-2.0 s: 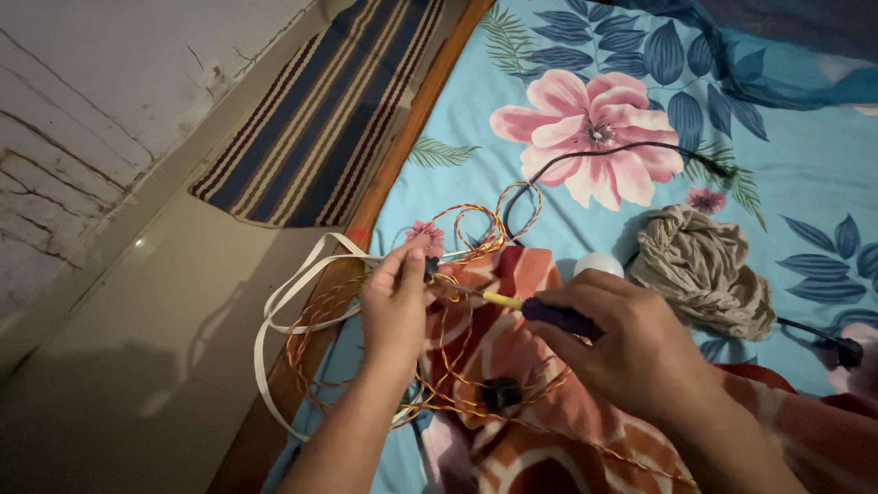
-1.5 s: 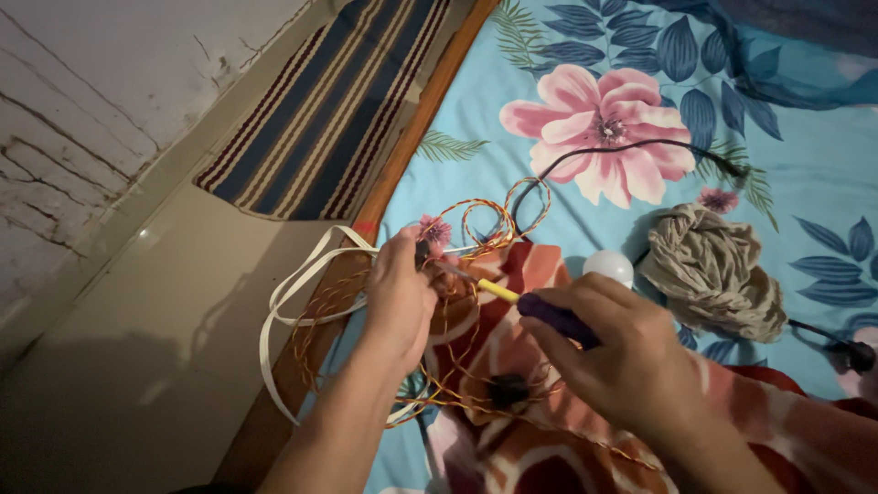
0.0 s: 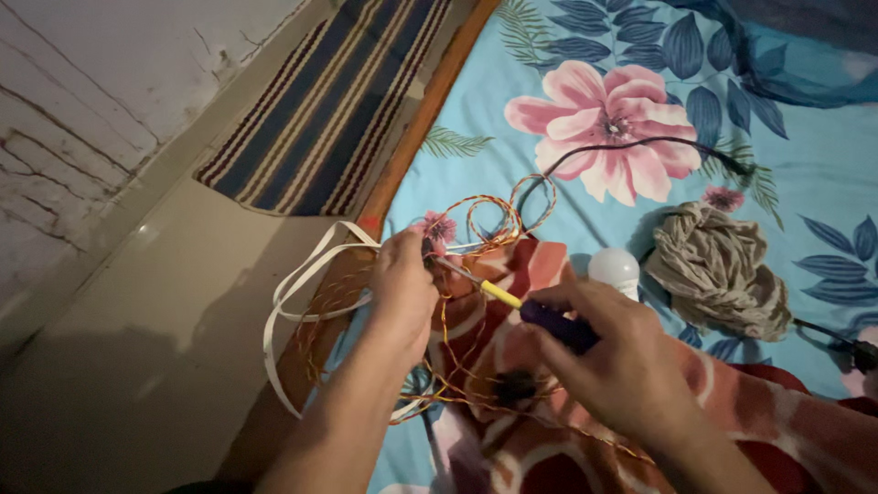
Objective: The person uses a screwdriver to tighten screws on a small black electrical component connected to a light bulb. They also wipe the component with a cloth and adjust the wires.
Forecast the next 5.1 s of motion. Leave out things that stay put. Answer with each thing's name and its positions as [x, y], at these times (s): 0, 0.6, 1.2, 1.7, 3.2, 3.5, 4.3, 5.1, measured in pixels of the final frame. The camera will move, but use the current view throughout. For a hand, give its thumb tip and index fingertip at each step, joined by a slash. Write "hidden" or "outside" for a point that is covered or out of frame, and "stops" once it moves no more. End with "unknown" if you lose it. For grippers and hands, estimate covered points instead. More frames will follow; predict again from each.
screwdriver with purple and yellow handle: [516, 302] [513, 308] [507, 314] [509, 321] [557, 264] [558, 264] [561, 263] [563, 246]
small black electrical component: [428, 250] [431, 252] [429, 246] [434, 250] [510, 283] [501, 279] [519, 288] [508, 281]
twisted red and yellow wire: [439, 318] [443, 319] [439, 318] [445, 320] [407, 271] stops
left hand: [417, 227]/[438, 238] [416, 235]/[433, 241] [416, 227]/[433, 229] [422, 231]/[438, 232] [496, 269]/[520, 274] [488, 263]/[514, 263] [507, 272]/[524, 285] [496, 264]/[507, 275]
right hand: [535, 330]/[542, 296] [524, 337]/[534, 308] [534, 333]/[532, 356] [541, 331]/[528, 350] [534, 311]/[540, 296] [545, 310]/[551, 298] [540, 301]/[551, 291] [548, 292]/[549, 279]

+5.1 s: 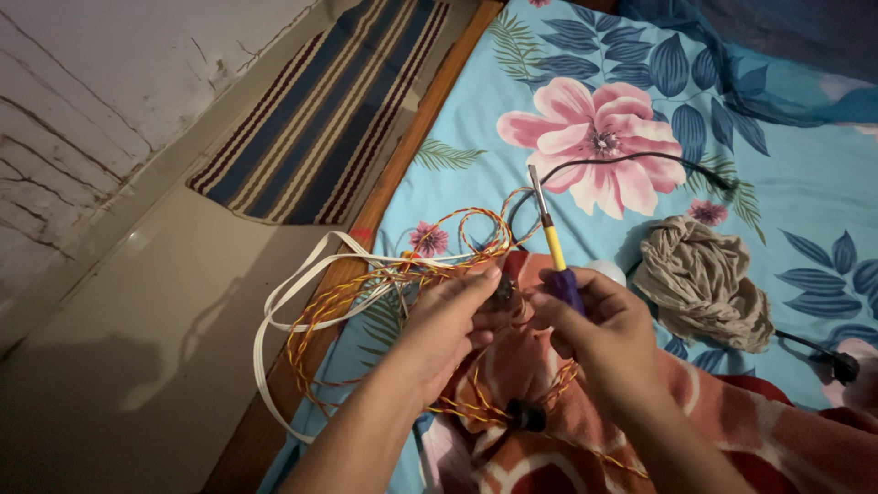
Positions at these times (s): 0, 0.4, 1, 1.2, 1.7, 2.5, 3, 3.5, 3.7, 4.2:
screwdriver with purple and yellow handle: [557, 257] [554, 265] [543, 277] [542, 283] [539, 286] [544, 283] [544, 280] [538, 284] [535, 287] [548, 273]
left hand: [490, 274]/[501, 285] [491, 268]/[506, 283] [491, 264]/[513, 285] [488, 266]/[516, 288] [490, 263]/[512, 288] [496, 272]/[512, 293] [497, 279]/[514, 281] [499, 290]/[514, 293] stops
right hand: [542, 302]/[543, 289] [539, 310]/[543, 289] [524, 322]/[533, 302] [526, 321]/[534, 301] [529, 322]/[534, 300] [533, 312]/[543, 289] [534, 307]/[544, 288] [531, 310]/[539, 292] [531, 315]/[536, 294] [538, 303]/[543, 292]

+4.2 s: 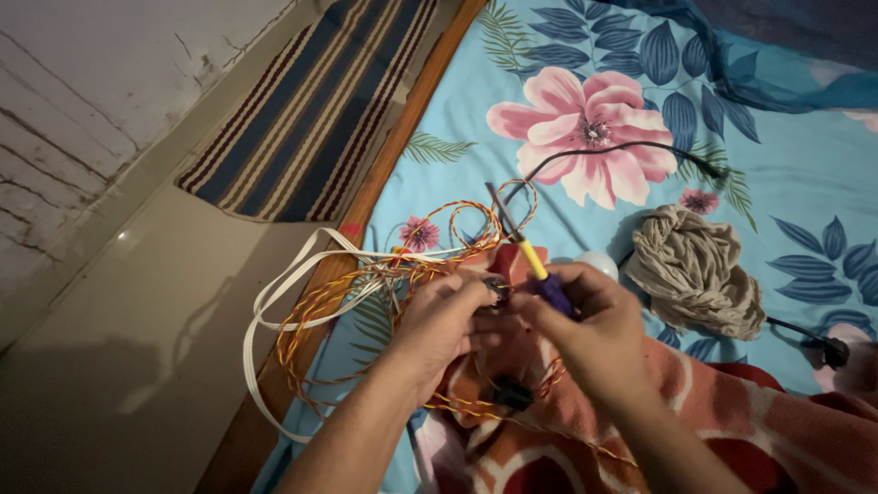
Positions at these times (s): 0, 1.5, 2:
screwdriver with purple and yellow handle: [538, 269] [531, 286] [523, 290]
left hand: [489, 290]/[500, 291] [469, 285]/[491, 286] [466, 285]/[490, 270]
right hand: [528, 299]/[533, 288] [530, 306]/[554, 287] [537, 309]/[549, 281]

